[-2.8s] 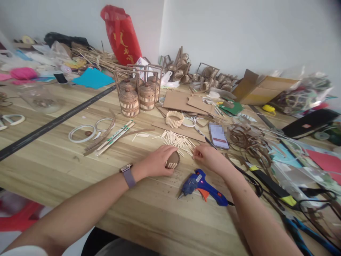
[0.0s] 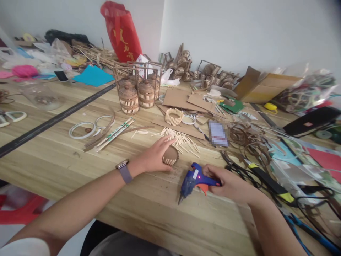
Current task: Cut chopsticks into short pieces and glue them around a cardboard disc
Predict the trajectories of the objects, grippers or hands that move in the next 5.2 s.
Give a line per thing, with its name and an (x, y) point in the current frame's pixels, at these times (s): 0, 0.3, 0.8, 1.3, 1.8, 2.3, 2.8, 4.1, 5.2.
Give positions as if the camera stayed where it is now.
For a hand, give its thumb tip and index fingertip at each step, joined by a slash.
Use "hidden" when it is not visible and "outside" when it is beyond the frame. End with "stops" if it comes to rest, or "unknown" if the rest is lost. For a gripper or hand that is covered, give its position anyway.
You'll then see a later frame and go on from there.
blue hot glue gun: (196, 178) (207, 168) (203, 169) (200, 170) (199, 170) (198, 170) (199, 170) (196, 189) (196, 189)
right hand: (207, 186)/(205, 182) (202, 181)/(200, 176) (197, 177)/(192, 172) (194, 176)/(193, 175) (193, 176)/(190, 173) (193, 176)/(190, 173) (193, 175)/(189, 172) (200, 171)/(206, 176) (180, 164)/(178, 165)

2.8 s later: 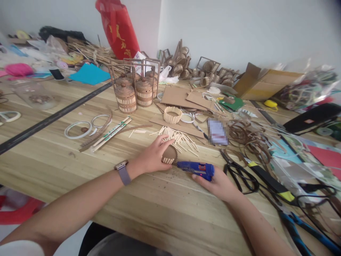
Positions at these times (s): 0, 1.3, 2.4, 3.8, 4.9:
blue hot glue gun: (198, 169) (195, 189) (195, 189) (195, 189) (198, 174)
right hand: (192, 175)/(187, 171) (199, 170)/(205, 175) (179, 163)/(176, 164) (176, 163)/(174, 165) (210, 184)/(208, 178)

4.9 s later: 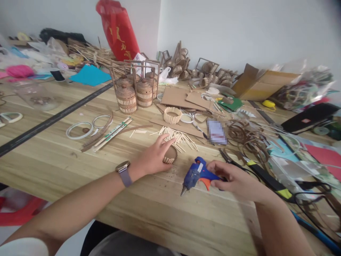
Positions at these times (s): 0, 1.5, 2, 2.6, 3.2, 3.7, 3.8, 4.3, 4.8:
right hand: (210, 182)/(208, 176) (192, 172)/(187, 167) stops

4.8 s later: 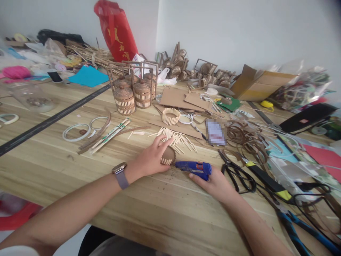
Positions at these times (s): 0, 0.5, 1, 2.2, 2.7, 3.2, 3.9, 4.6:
blue hot glue gun: (195, 169) (206, 162) (191, 186) (189, 184) (189, 184) (189, 184) (189, 184) (201, 158)
right hand: (189, 174)/(186, 169) (198, 168)/(197, 169) (189, 186)/(195, 185) (180, 162)/(176, 163) (175, 163)/(173, 167) (173, 161)/(170, 166) (192, 178)/(199, 176) (201, 171)/(201, 162)

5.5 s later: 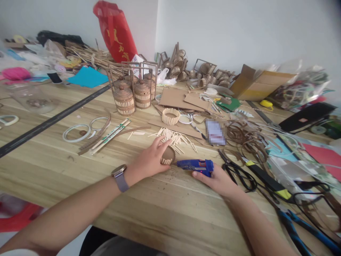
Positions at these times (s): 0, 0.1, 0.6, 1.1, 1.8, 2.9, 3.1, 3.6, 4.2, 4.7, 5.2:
blue hot glue gun: (197, 166) (196, 167) (195, 167) (195, 167) (206, 159) (186, 183) stops
short chopstick piece: hidden hidden hidden hidden hidden (193, 141) (195, 145) (175, 162) (173, 162) (173, 163) hidden
right hand: (191, 172)/(187, 170) (191, 173)/(186, 168) (189, 173)/(186, 169) (189, 173)/(186, 169) (198, 165)/(198, 169) (197, 147)/(194, 143) (199, 148)/(195, 148) (179, 163)/(177, 164) (176, 163)/(174, 165) (176, 163)/(172, 162) (199, 187)/(202, 182)

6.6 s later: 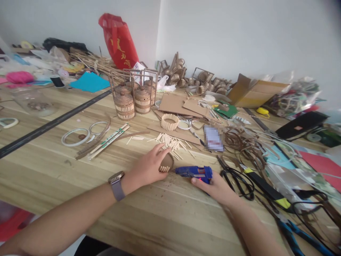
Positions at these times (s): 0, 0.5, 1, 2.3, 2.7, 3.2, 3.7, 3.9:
blue hot glue gun: (196, 173) (194, 173) (193, 174) (200, 171) (190, 189) (189, 185) stops
right hand: (189, 179)/(186, 176) (188, 179)/(184, 176) (187, 179)/(184, 177) (194, 175)/(196, 182) (188, 186)/(196, 189) (187, 158)/(183, 158) (188, 161)/(184, 159) (187, 160)/(185, 163)

